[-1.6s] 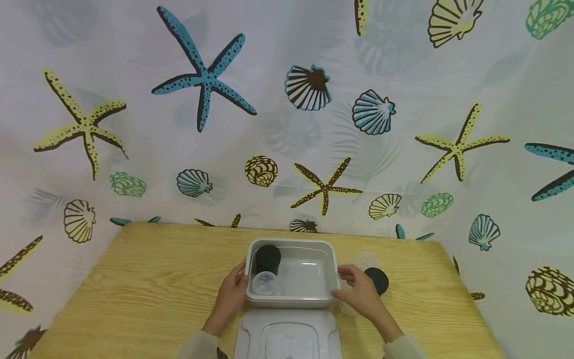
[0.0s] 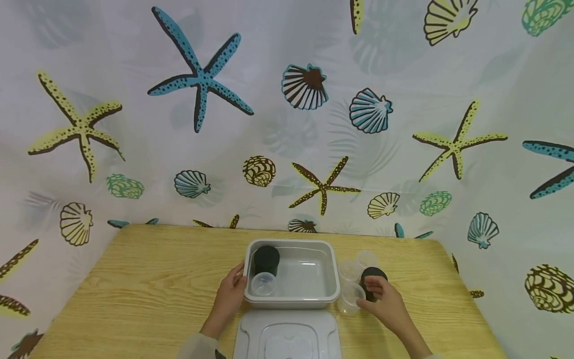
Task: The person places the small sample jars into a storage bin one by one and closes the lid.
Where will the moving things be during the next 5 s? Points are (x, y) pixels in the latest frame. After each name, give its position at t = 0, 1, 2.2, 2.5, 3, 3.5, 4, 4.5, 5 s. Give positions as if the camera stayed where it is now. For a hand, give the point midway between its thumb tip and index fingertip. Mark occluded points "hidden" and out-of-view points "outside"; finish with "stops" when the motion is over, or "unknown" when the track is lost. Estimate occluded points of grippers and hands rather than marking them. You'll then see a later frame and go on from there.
right hand: (338, 278) (333, 278) (328, 282) (328, 283) (329, 283) (330, 283) (332, 282) (333, 278) (335, 271)

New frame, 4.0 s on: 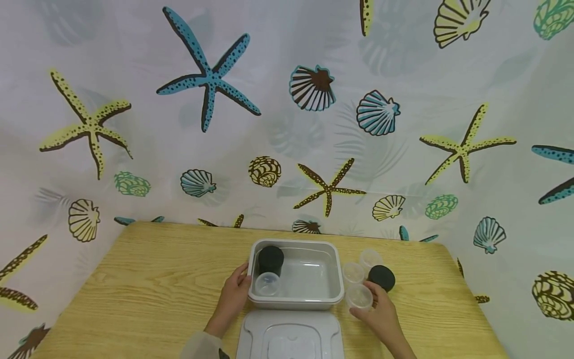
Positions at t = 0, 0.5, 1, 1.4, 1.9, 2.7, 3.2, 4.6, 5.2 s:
small clear plastic jar: (359, 299) (360, 295) (361, 289) (361, 284) (357, 275) (337, 266) (323, 265) (302, 267) (294, 268)
right hand: (336, 284) (337, 280) (339, 273) (337, 268) (333, 260) (315, 254) (302, 253) (283, 256) (277, 257)

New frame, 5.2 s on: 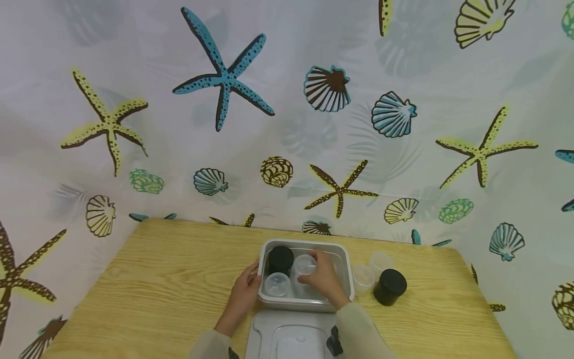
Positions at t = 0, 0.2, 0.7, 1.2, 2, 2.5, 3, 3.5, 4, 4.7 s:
right hand: (287, 257) (286, 256) (288, 256) (297, 255) (331, 265) (347, 269) (359, 273) (371, 273) stops

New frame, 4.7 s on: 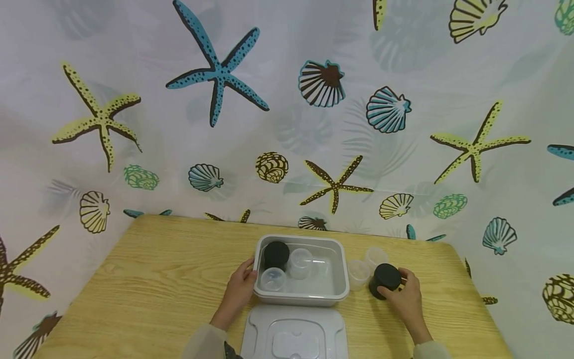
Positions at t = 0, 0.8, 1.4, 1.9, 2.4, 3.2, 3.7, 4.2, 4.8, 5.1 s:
small black jar: (385, 281) (385, 281) (386, 281) (387, 279) (385, 278) (382, 274) (374, 270) (363, 265) (352, 265) (347, 265)
right hand: (365, 268) (362, 265) (363, 265) (363, 264) (361, 262) (358, 257) (351, 254) (342, 250) (330, 250) (327, 250)

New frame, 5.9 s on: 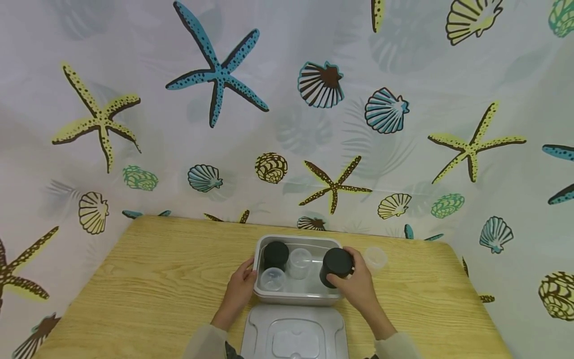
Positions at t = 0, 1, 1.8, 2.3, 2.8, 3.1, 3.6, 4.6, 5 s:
small black jar: (336, 267) (321, 273) (309, 275) (304, 277) (301, 276) stops
right hand: (316, 253) (302, 259) (291, 262) (286, 264) (283, 263) stops

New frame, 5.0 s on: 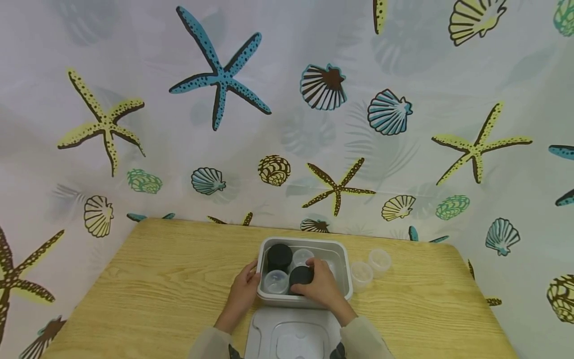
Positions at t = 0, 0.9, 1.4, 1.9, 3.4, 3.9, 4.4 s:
right hand: (283, 266) (289, 264) (305, 259) (319, 257) (340, 260) stops

